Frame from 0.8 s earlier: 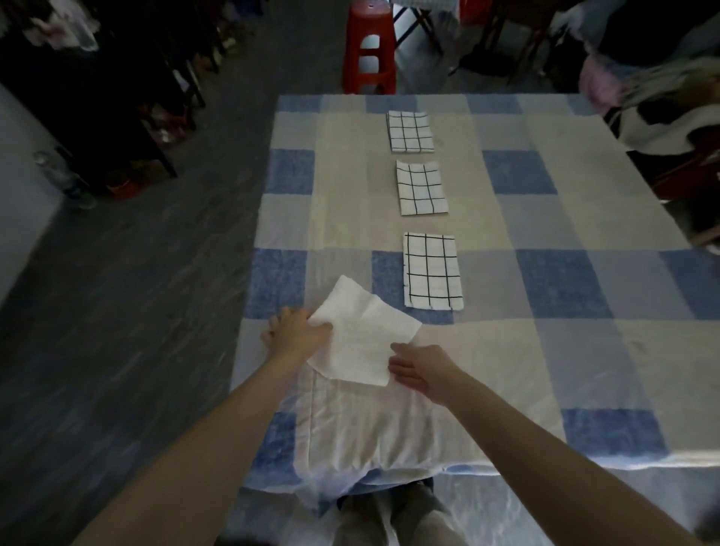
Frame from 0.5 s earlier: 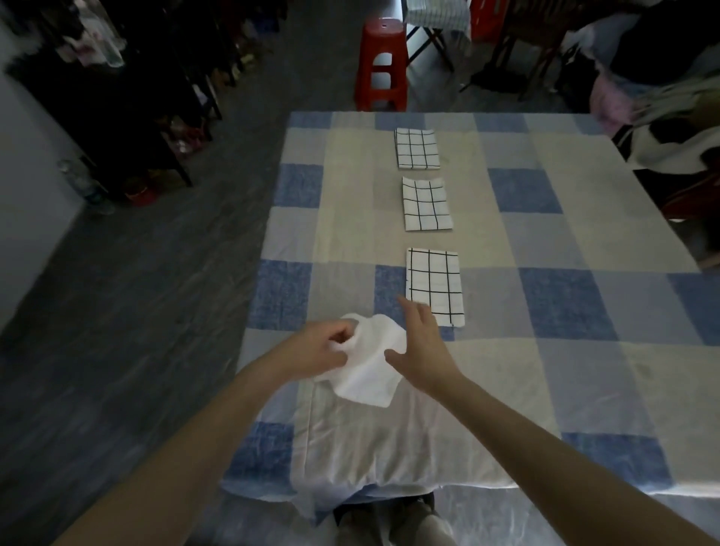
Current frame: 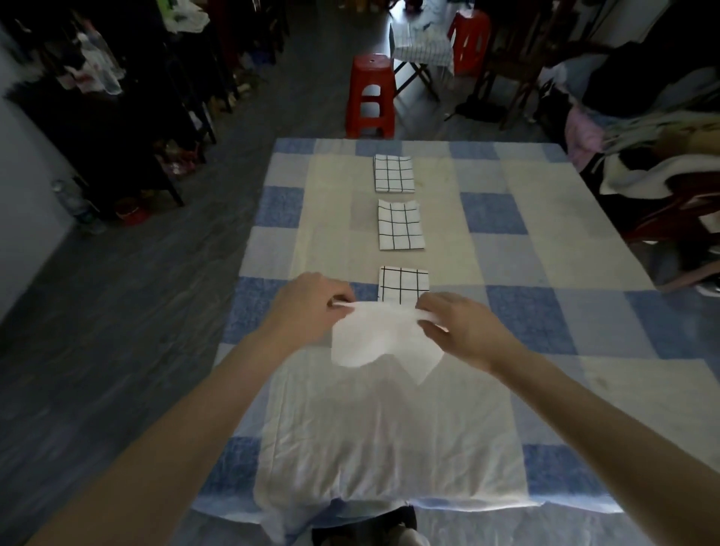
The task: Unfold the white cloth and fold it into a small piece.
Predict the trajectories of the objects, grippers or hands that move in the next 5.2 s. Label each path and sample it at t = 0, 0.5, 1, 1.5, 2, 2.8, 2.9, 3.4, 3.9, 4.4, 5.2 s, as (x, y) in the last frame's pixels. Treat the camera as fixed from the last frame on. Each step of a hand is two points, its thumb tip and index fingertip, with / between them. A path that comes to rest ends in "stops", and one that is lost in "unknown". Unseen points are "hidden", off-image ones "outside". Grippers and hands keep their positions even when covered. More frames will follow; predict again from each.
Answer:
plain white cloth: (386, 335) (408, 425) (410, 416) (409, 402) (409, 398) (405, 405) (406, 400) (427, 388) (420, 376) (422, 406) (419, 396)
left hand: (348, 309)/(351, 306) (357, 474)/(368, 449) (355, 429)/(368, 430) (362, 396)/(358, 379) (394, 438)/(398, 430) (389, 413)/(380, 430) (387, 405)/(373, 424) (403, 375)/(406, 377) (401, 392)/(394, 401) (402, 419)/(395, 423) (404, 423)/(417, 405)
right hand: (424, 323)/(422, 312) (458, 496)/(435, 459) (464, 445)/(453, 441) (460, 409)/(472, 400) (424, 433)/(423, 421) (400, 389)/(408, 385) (401, 388)/(415, 385) (432, 366)/(428, 363) (436, 400)/(440, 395) (439, 411)/(452, 418) (439, 377)/(441, 380)

